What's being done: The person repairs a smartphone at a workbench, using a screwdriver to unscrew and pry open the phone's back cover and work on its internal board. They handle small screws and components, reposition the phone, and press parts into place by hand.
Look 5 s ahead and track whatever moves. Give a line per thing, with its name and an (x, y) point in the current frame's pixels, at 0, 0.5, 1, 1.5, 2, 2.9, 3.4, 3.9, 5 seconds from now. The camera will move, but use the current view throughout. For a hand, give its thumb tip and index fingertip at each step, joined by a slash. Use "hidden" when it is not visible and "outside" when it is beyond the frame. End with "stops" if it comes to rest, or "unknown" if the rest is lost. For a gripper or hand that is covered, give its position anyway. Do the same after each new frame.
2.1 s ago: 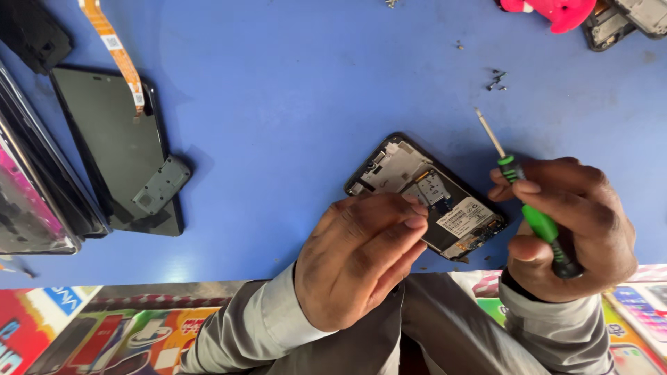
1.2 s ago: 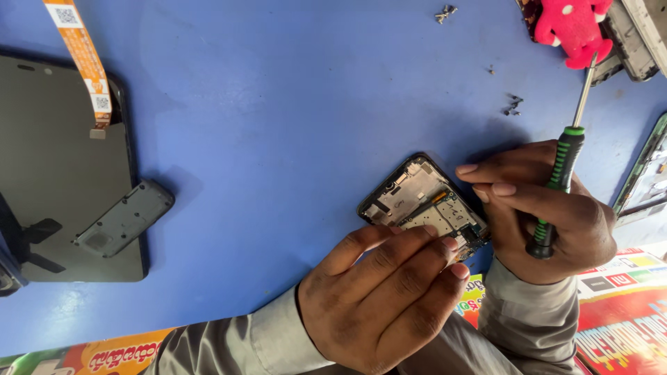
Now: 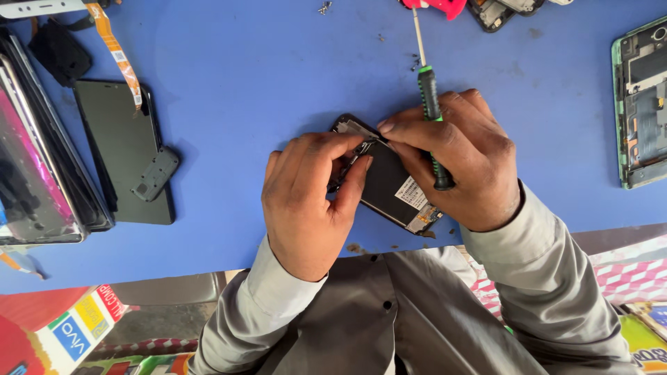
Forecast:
green and black screwdriver: (430, 102) (435, 102) (427, 122) (422, 146) (446, 131) (461, 122) (467, 127) (465, 121) (414, 79)
opened black smartphone with white battery label: (388, 175) (385, 175) (379, 183) (366, 177) (388, 167) (397, 167) (406, 169) (411, 165) (381, 159)
phone circuit board with metal shields: (349, 165) (343, 159) (344, 180) (329, 180) (352, 150) (359, 148) (366, 147) (367, 139) (348, 142)
left hand: (366, 158)/(355, 141) (360, 151)/(348, 128) (366, 185)/(341, 144) (305, 161)/(305, 147) (332, 132)/(322, 129) (337, 133)/(332, 129) (340, 131)/(331, 135) (335, 132)/(330, 128) (353, 152)/(347, 122)
right hand: (392, 138)/(397, 130) (394, 135)/(399, 128) (379, 169)/(393, 155) (361, 174)/(377, 171) (376, 164)/(398, 155) (382, 169)/(413, 151) (392, 170)/(411, 150) (393, 164)/(416, 146) (367, 126)/(372, 105)

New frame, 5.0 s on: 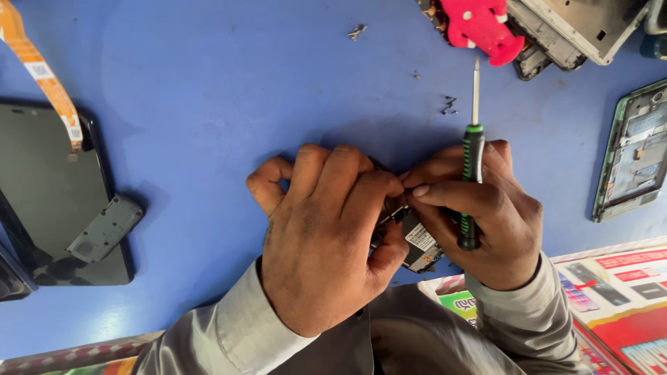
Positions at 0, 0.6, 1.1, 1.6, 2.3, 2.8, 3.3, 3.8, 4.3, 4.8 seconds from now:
green and black screwdriver: (473, 156) (497, 149) (510, 181) (479, 178) (484, 176) (485, 171) (472, 171) (466, 160) (458, 144) (461, 133)
opened black smartphone with white battery label: (401, 214) (430, 225) (454, 255) (439, 259) (431, 262) (425, 256) (417, 255) (415, 245) (389, 203) (374, 184)
phone circuit board with metal shields: (388, 215) (392, 214) (404, 232) (399, 234) (399, 234) (405, 241) (398, 242) (400, 241) (394, 207) (384, 193)
left hand: (389, 223)/(391, 195) (407, 211)/(405, 194) (422, 221)/(427, 215) (413, 226)/(422, 218) (411, 225)/(417, 225) (417, 231)/(421, 232) (410, 232)/(421, 228) (395, 243)/(409, 235) (378, 217)/(375, 215) (377, 189)/(374, 201)
right hand: (401, 189)/(430, 187) (460, 181)/(472, 181) (459, 208)/(493, 213) (432, 224)/(460, 218) (431, 225)/(460, 217) (429, 218)/(460, 213) (422, 219)/(442, 214) (422, 214)/(437, 204) (407, 186)/(423, 178) (404, 169)/(420, 166)

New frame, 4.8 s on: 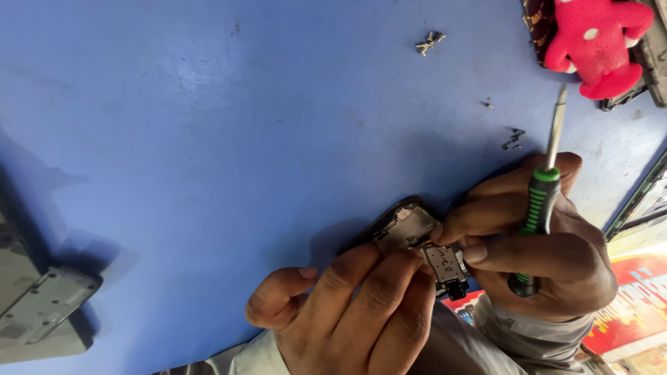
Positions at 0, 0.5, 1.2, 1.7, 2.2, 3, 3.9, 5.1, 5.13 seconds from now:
green and black screwdriver: (541, 199) (548, 194) (544, 198) (545, 193) (548, 194) (532, 199) (539, 195) (565, 202) (565, 202)
left hand: (424, 257)/(420, 273) (427, 249)/(424, 268) (429, 249)/(425, 264) (431, 256)/(427, 266) (431, 248)/(429, 271) (429, 250)/(426, 275) (430, 254)/(427, 279) (422, 235)/(417, 284) (423, 236)/(416, 284)
right hand: (446, 217)/(490, 243) (459, 221)/(492, 238) (440, 226)/(491, 247) (446, 228)/(487, 248) (444, 226)/(497, 243) (450, 243)/(497, 250) (447, 242)/(501, 246) (461, 235)/(520, 242) (461, 237)/(519, 241)

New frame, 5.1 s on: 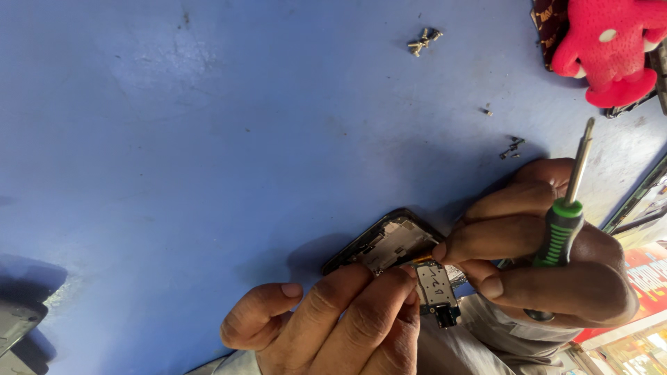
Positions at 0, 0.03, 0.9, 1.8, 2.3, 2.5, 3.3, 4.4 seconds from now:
green and black screwdriver: (561, 227) (560, 227) (557, 227) (543, 229) (628, 364) outside outside outside
opened black smartphone with white battery label: (402, 258) (402, 258) (403, 258) (417, 274) outside outside (403, 371) outside
phone circuit board with metal shields: (425, 285) (425, 285) (426, 284) (431, 301) (409, 373) outside outside outside
left hand: (407, 253)/(400, 308) (408, 255)/(399, 308) (406, 250)/(399, 303) (421, 289)/(410, 308) (407, 357)/outside (407, 373)/outside (359, 348)/outside outside
right hand: (448, 256)/(511, 269) (448, 258)/(510, 269) (440, 269)/(506, 272) (432, 264)/(501, 285) (462, 329)/outside outside (397, 350)/outside outside

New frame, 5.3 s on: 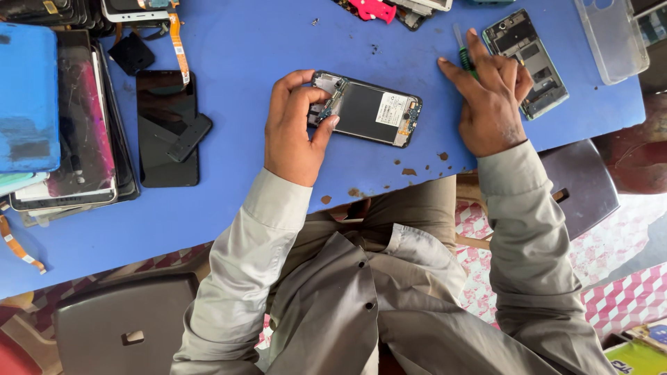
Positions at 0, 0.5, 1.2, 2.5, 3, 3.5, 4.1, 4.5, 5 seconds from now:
green and black screwdriver: (467, 65) (464, 50) stops
opened black smartphone with white battery label: (365, 109) (364, 106) (386, 123) hidden hidden (318, 106) (360, 109) (364, 105) (355, 99)
phone circuit board with metal shields: (330, 103) (328, 95) (377, 129) hidden hidden hidden (328, 105) (357, 103) (356, 99)
left hand: (336, 120)/(322, 97) (333, 116)/(322, 88) (353, 132)/(376, 110) unknown
right hand: (471, 96)/(446, 69) (460, 117)/(455, 97) (409, 148)/(423, 132) unknown

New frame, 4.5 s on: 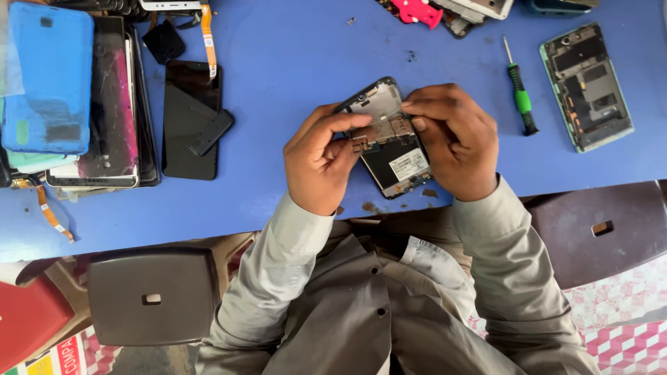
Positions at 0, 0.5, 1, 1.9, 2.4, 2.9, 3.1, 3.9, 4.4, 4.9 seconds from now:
opened black smartphone with white battery label: (387, 139) (378, 130) (382, 127) (374, 115) (372, 105) (373, 101) (374, 105) (377, 114) (378, 104) (380, 108)
phone circuit board with metal shields: (379, 134) (379, 131) (374, 126) (375, 116) (377, 102) (377, 99) (378, 101) (382, 109) (378, 108) (376, 110)
left hand: (352, 139)/(363, 118) (347, 139)/(363, 116) (361, 130)/(364, 106) (379, 116)/(374, 89) (380, 101)/(374, 87) (375, 103)/(365, 67) (375, 104)/(365, 65) (383, 109)/(380, 93) (375, 115)/(379, 88) (367, 119)/(380, 92)
right hand: (414, 114)/(411, 106) (412, 121)/(398, 97) (402, 120)/(406, 103) (399, 110)/(400, 84) (397, 103)/(390, 80) (398, 104)/(383, 71) (400, 106)/(385, 76) (403, 107)/(405, 94) (399, 91)/(408, 76) (400, 102)/(408, 86)

